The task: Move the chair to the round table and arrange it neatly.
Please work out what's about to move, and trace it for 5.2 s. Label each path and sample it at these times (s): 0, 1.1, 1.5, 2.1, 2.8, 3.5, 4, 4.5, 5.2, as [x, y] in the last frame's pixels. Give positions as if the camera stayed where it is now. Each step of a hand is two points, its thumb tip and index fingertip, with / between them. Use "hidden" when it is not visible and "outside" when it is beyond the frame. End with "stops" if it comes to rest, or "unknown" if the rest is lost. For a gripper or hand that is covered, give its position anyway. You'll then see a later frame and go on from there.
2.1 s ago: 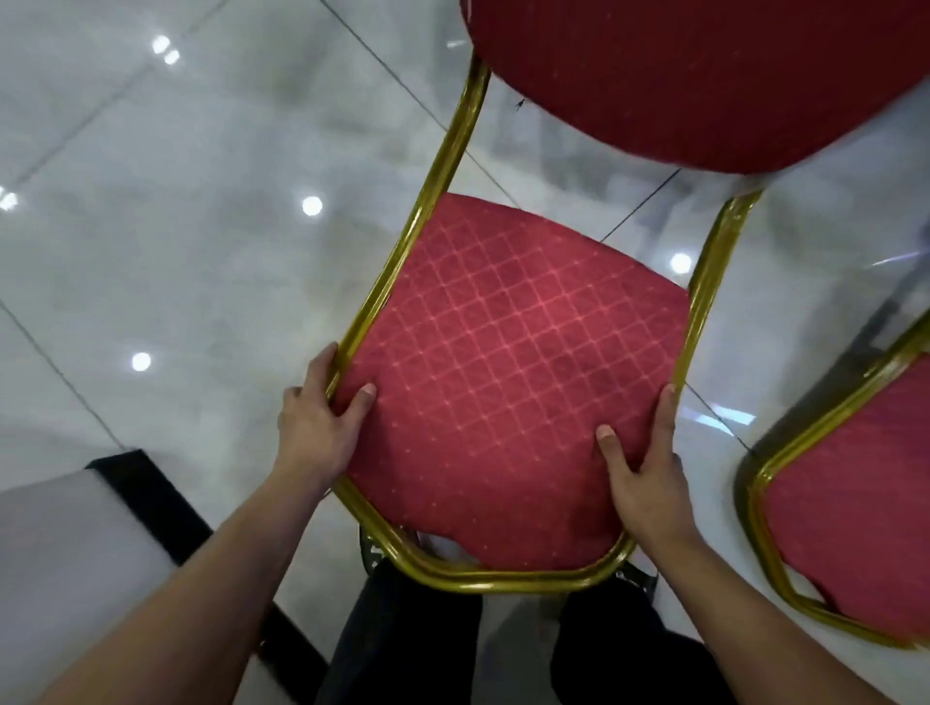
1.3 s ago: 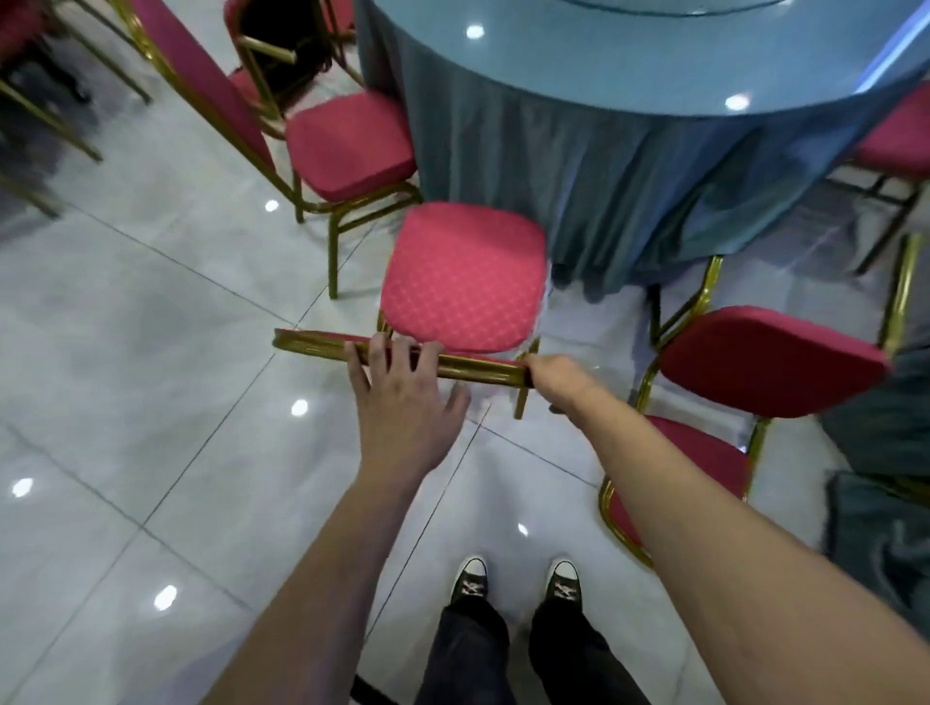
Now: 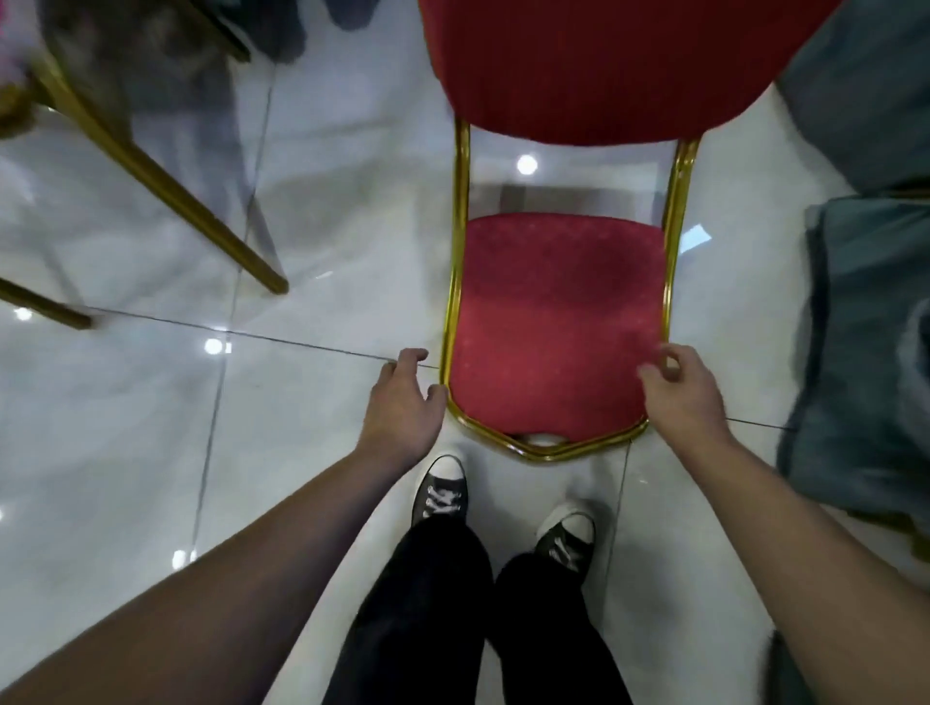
red banquet chair with gold frame: [570, 218] outside hidden outside outside hidden hidden hidden hidden

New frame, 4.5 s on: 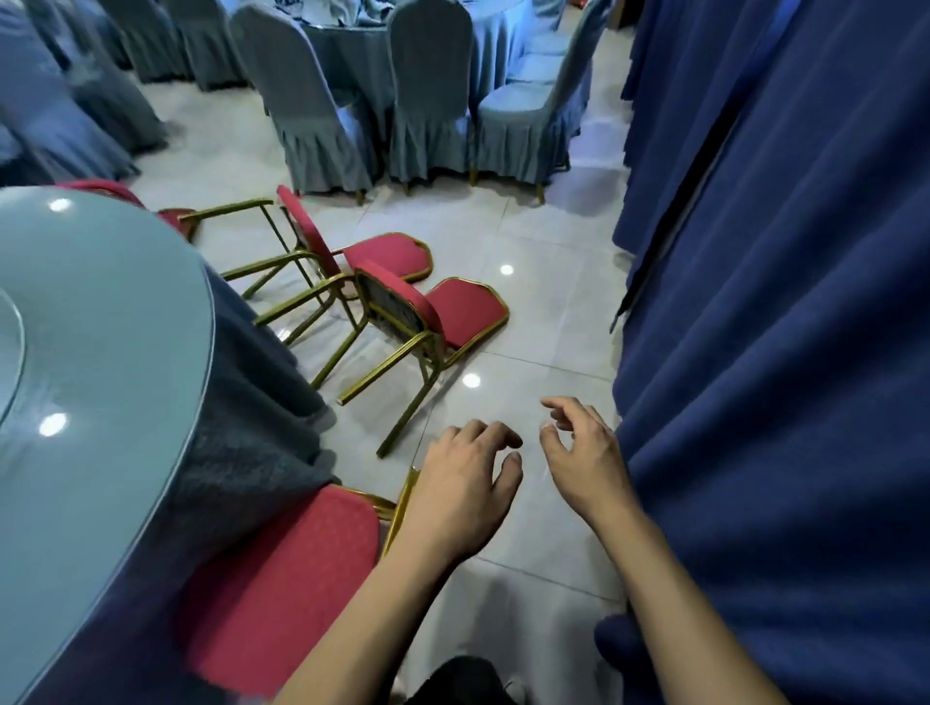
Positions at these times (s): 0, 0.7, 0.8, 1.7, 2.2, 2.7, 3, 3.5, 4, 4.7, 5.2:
red banquet chair with gold frame: [414, 320] [414, 320] [414, 320] [414, 320] [414, 320] [414, 320] [437, 327] [440, 324] [444, 248] [399, 234] [358, 609]
left hand: [518, 445]/[520, 433] [542, 168]/[543, 172] [540, 151]/[540, 155] [457, 66]/[455, 72] [455, 109]/[451, 115] [492, 221]/[484, 227] [489, 299]/[489, 312] [494, 297]/[494, 313] [512, 208]/[513, 222] [446, 143]/[427, 140] [417, 121]/[405, 129]
right hand: [547, 423]/[544, 398] [581, 185]/[573, 177] [579, 167]/[571, 160] [464, 78]/[455, 77] [447, 110]/[439, 116] [460, 208]/[448, 211] [450, 273]/[437, 272] [455, 270]/[449, 271] [451, 179]/[450, 182] [432, 114]/[412, 116] [395, 97]/[377, 96]

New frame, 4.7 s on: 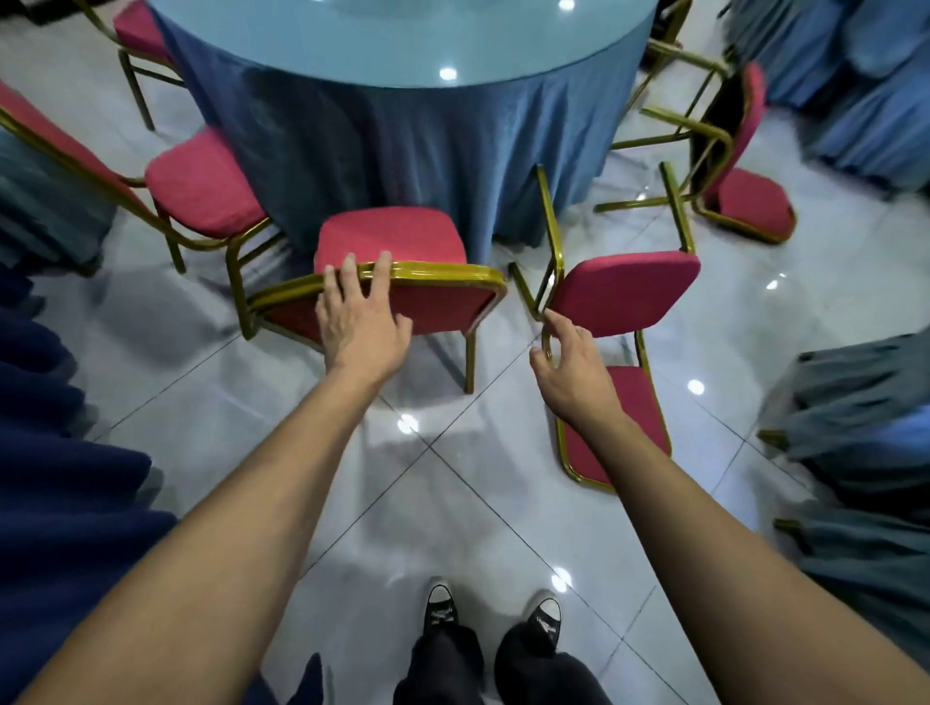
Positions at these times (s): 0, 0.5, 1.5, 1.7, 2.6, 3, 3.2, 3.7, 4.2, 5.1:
red banquet chair with gold frame: [618, 320] [618, 320] [604, 392] [605, 388] [625, 380] [691, 299] [712, 254] [690, 150] [533, 218] [533, 218]
left hand: [402, 311]/[381, 251] [594, 353]/[587, 331] [582, 442]/[567, 425] [585, 441]/[566, 424] [608, 448]/[584, 426] [676, 364]/[650, 358] [726, 291]/[710, 287] [752, 130]/[726, 121] [837, 71]/[831, 66] outside
right hand: [541, 347]/[553, 310] [691, 336]/[701, 302] [655, 436]/[663, 436] [648, 438]/[661, 431] [698, 439]/[708, 456] [809, 354]/[821, 369] [854, 276]/[850, 282] [820, 134]/[813, 130] [864, 92]/[856, 81] outside

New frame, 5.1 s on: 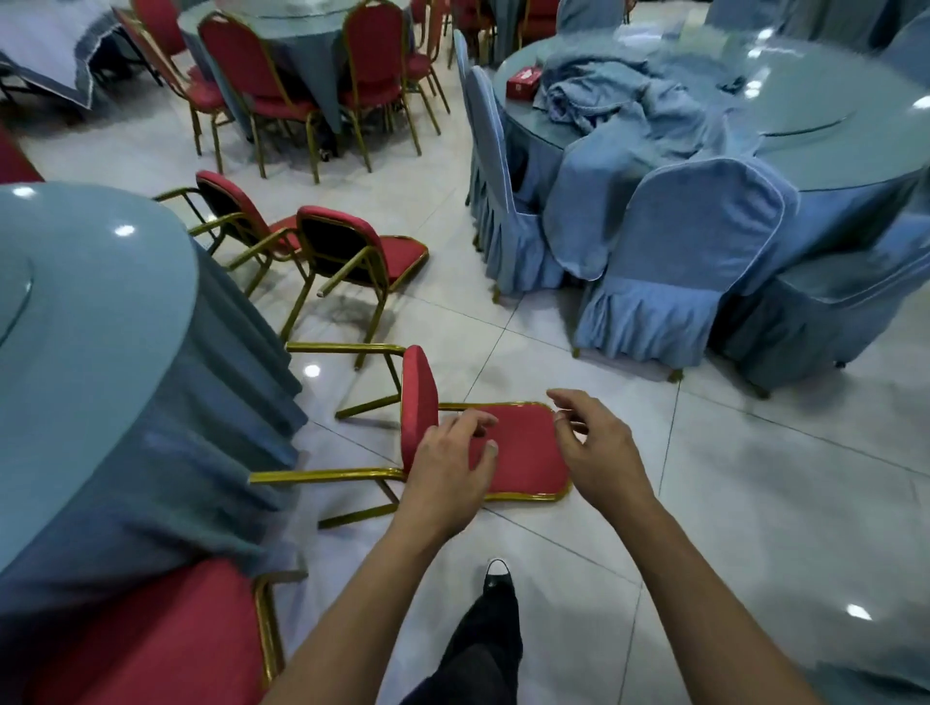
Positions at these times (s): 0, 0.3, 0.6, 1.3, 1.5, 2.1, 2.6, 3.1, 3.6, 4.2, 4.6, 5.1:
red banquet chair with gold frame: [443, 433] [443, 433] [443, 433] [443, 433] [443, 433] [443, 433] [465, 447] [427, 402] [374, 395] [359, 411] [333, 401] [333, 401]
left hand: [492, 439]/[498, 418] [518, 300]/[519, 287] [512, 236]/[511, 227] [547, 292]/[535, 293] [556, 341]/[541, 344] [538, 460]/[518, 476] [545, 455]/[522, 473] [511, 375]/[507, 390] [447, 301]/[446, 327] [409, 243]/[407, 252] [397, 167]/[396, 170] [400, 100]/[401, 103]
right hand: [560, 419]/[548, 395] [557, 298]/[545, 282] [544, 229]/[532, 218] [541, 268]/[528, 271] [543, 307]/[530, 310] [523, 407]/[511, 396] [526, 395]/[525, 390] [489, 303]/[499, 306] [436, 252]/[430, 262] [404, 225]/[400, 233] [409, 161]/[401, 161] [413, 97]/[408, 96]

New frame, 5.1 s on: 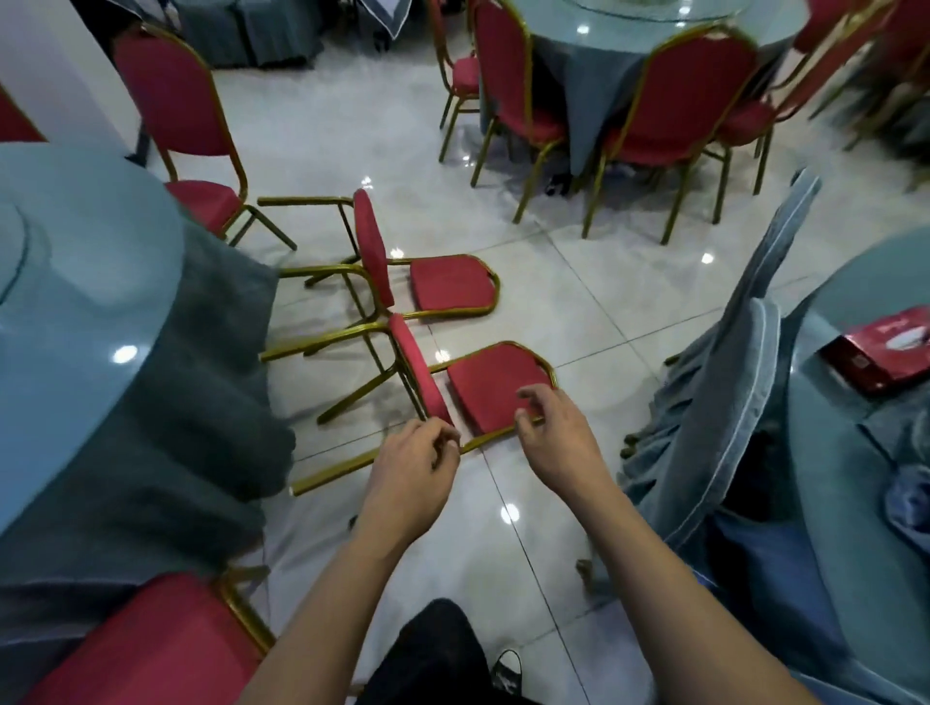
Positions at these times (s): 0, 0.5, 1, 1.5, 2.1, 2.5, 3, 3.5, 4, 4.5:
red banquet chair with gold frame: [443, 385] [443, 385] [443, 385] [443, 385] [443, 385] [443, 385] [471, 398] [468, 371] [438, 299] [364, 300]
left hand: [457, 432]/[464, 430] [490, 225]/[494, 226] [483, 155]/[484, 159] [495, 158]/[492, 164] [514, 240]/[510, 240] [552, 320]/[542, 327] [534, 397]/[526, 414] [543, 367]/[537, 390] [514, 277]/[517, 297] [417, 238]/[392, 243]
right hand: [521, 404]/[519, 385] [527, 227]/[523, 218] [506, 157]/[499, 152] [487, 155]/[475, 155] [497, 209]/[487, 214] [515, 288]/[504, 292] [497, 353]/[482, 347] [494, 322]/[489, 318] [461, 238]/[464, 242] [392, 204]/[378, 214]

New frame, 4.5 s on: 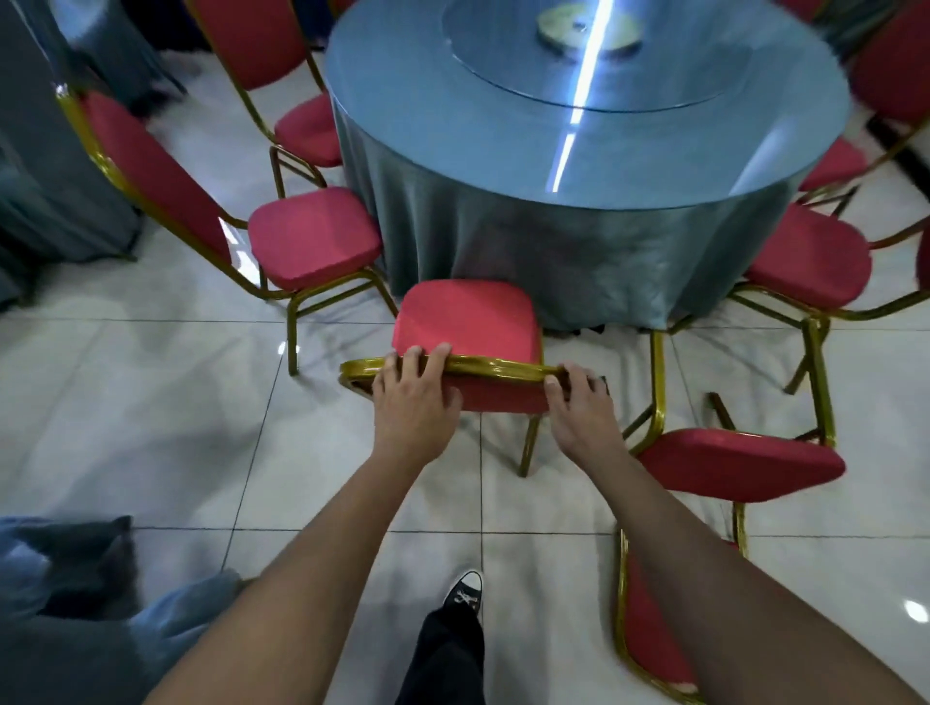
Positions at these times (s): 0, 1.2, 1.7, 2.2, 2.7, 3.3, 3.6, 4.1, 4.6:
red banquet chair with gold frame: [719, 494] [719, 494] [719, 494] [670, 551] [684, 547] [802, 482] [822, 452] [796, 399] [781, 355]
left hand: [454, 388]/[444, 346] [882, 584]/[871, 551] [772, 681]/[761, 659] [650, 642]/[635, 613] [669, 645]/[651, 615] outside/[905, 630] outside outside/[928, 490] outside/[916, 385]
right hand: [552, 378]/[560, 367] outside outside/[865, 698] [750, 660]/[767, 649] [790, 662]/[791, 654] outside outside outside outside

